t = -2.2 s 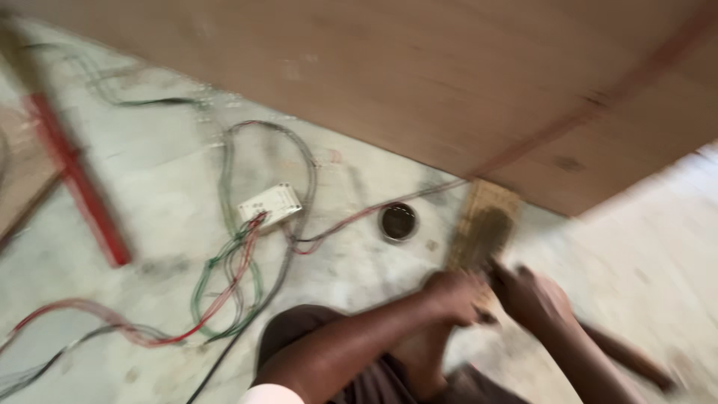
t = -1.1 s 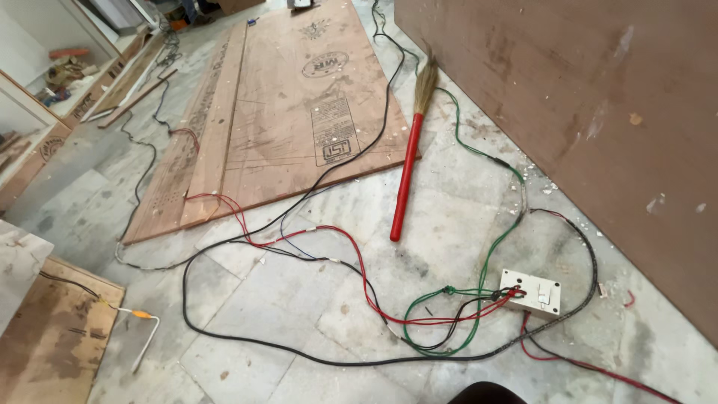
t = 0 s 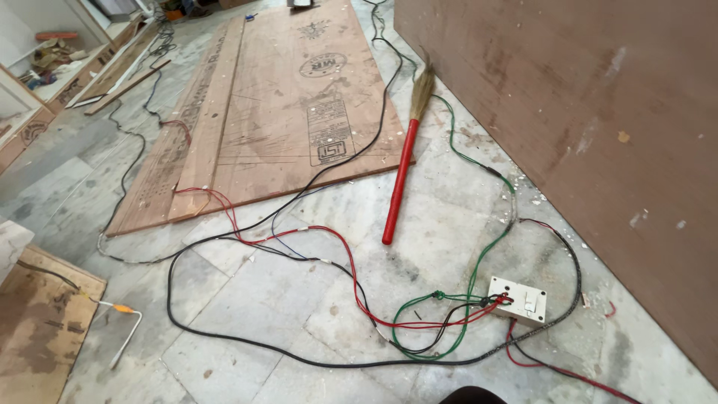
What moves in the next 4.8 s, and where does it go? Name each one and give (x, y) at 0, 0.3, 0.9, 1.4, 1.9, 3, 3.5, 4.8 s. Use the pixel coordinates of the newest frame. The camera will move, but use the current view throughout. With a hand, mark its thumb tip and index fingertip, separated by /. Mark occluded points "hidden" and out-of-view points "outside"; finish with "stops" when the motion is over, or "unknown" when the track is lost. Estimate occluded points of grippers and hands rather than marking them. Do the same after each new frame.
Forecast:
left hand: outside/(575, 383) outside/(576, 370) outside outside outside outside outside outside
right hand: (594, 343)/(590, 327) (593, 332)/(591, 318) outside outside outside outside outside outside

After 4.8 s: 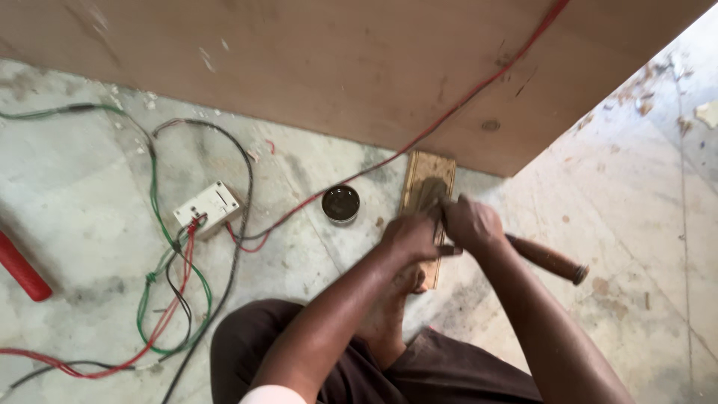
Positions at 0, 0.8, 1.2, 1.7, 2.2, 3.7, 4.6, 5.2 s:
wide chisel with wooden handle: (508, 240) (433, 281) (411, 215) (422, 183) (440, 216) (500, 262) (474, 247) (464, 254)
left hand: (456, 254)/(438, 205) (407, 233)/(409, 229) (334, 188)/(333, 186) (293, 176)/(297, 173) (312, 181)/(316, 178) (418, 225)/(414, 210) (424, 222)/(421, 215) (438, 228)/(442, 225)
right hand: (446, 208)/(441, 200) (441, 222)/(416, 236) (389, 194)/(392, 194) (369, 193)/(373, 183) (396, 215)/(401, 187) (455, 238)/(465, 221) (463, 223)/(467, 216) (475, 221)/(451, 232)

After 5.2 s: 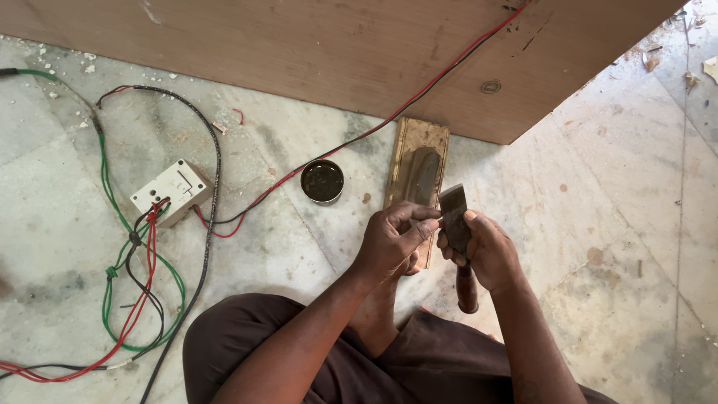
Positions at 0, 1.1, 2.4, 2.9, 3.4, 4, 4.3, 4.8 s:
wide chisel with wooden handle: (460, 249) (492, 238) (517, 223) (507, 216) (502, 208) (504, 213) (505, 253) (503, 259)
left hand: (434, 224)/(437, 220) (390, 185)/(391, 185) (435, 229)/(428, 192) (437, 223)/(429, 181) (432, 226)/(425, 184) (426, 219)/(423, 185) (428, 264)/(420, 200) (431, 272)/(422, 207)
right hand: (473, 213)/(446, 223) (450, 213)/(454, 190) (436, 202)/(432, 189) (430, 192)/(429, 183) (428, 184)/(426, 173) (436, 182)/(434, 175) (432, 218)/(429, 204) (433, 226)/(431, 209)

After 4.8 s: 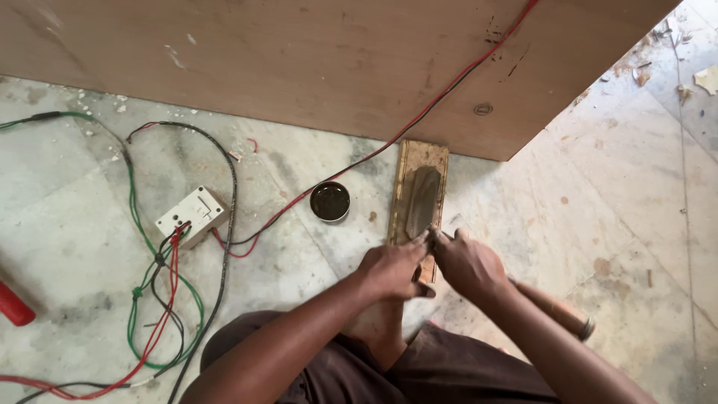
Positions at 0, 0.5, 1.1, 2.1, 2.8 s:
wide chisel with wooden handle: (510, 283) (511, 268) (511, 280) (513, 247) (516, 271)
left hand: (440, 298)/(428, 234) (446, 287)/(432, 237) (439, 295)/(422, 235) (446, 274)/(430, 212) (425, 294)/(420, 229)
right hand: (439, 252)/(436, 235) (440, 241)/(438, 233) (440, 245)/(433, 229) (442, 221)/(442, 214) (440, 242)/(434, 222)

